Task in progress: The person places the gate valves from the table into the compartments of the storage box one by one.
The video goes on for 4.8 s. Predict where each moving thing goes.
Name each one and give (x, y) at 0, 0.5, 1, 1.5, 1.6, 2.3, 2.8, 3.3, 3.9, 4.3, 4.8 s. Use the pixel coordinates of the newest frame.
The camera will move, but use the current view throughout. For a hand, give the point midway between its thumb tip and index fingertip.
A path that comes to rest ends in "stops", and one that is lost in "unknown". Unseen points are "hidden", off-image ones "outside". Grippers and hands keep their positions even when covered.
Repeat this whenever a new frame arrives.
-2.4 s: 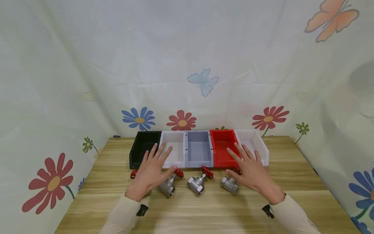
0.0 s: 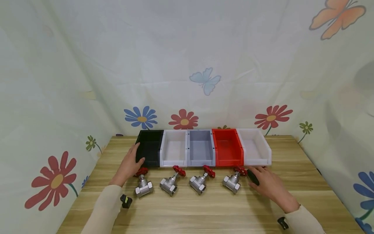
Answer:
black gate valve with red handwheel: (255, 177) (255, 177) (255, 177) (254, 176) (254, 176) (254, 174) (257, 174) (259, 169) (261, 162) (260, 154) (258, 147)
right hand: (242, 173) (243, 173) (243, 172) (243, 172) (244, 172) (245, 171) (249, 172) (252, 170) (255, 162) (255, 156) (254, 149)

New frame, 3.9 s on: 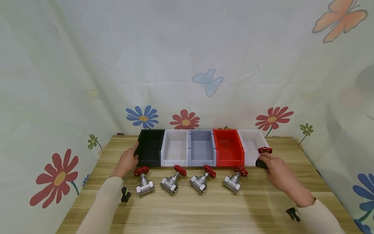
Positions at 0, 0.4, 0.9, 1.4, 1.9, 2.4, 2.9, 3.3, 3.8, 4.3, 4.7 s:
black gate valve with red handwheel: (264, 161) (262, 153) (261, 146) (259, 143) (256, 143) (254, 145) (252, 145) (251, 147) stops
right hand: (256, 163) (255, 156) (255, 149) (253, 145) (250, 145) (247, 147) (245, 147) (243, 149) stops

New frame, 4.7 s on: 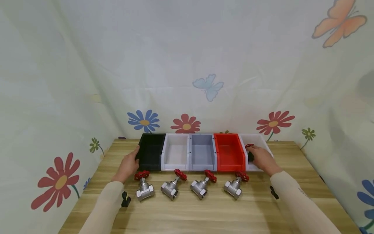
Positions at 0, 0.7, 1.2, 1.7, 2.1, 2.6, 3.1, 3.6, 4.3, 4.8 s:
right hand: (243, 154) (244, 149) (239, 150) (233, 160) (231, 165) (228, 172) (225, 178) (223, 183) stops

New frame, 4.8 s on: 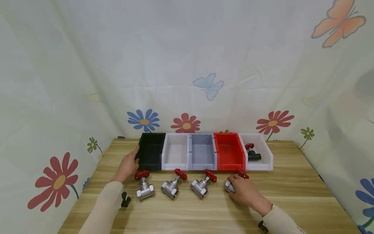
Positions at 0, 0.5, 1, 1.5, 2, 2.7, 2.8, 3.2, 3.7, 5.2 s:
silver gate valve with red handwheel: (235, 185) (234, 185) (235, 186) (237, 186) (238, 182) (239, 173) (239, 172) (238, 166) (237, 156) (231, 146)
right hand: (224, 185) (224, 186) (226, 187) (228, 188) (230, 182) (231, 173) (231, 173) (229, 168) (229, 160) (225, 148)

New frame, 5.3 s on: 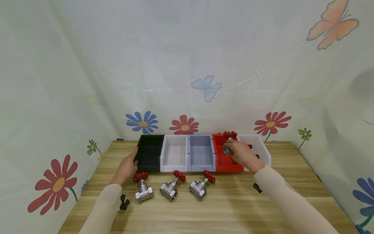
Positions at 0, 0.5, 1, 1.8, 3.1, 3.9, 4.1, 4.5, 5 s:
silver gate valve with red handwheel: (230, 147) (228, 150) (227, 151) (226, 154) stops
right hand: (224, 148) (221, 151) (220, 152) (219, 156) (218, 154) (224, 149) (229, 148) (237, 145) (244, 146)

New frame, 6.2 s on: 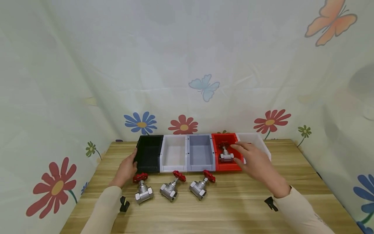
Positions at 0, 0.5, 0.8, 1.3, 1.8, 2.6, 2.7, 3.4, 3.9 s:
right hand: (227, 153) (216, 157) (210, 160) (202, 168) (197, 176) (194, 184) (193, 184) (191, 185) (190, 185)

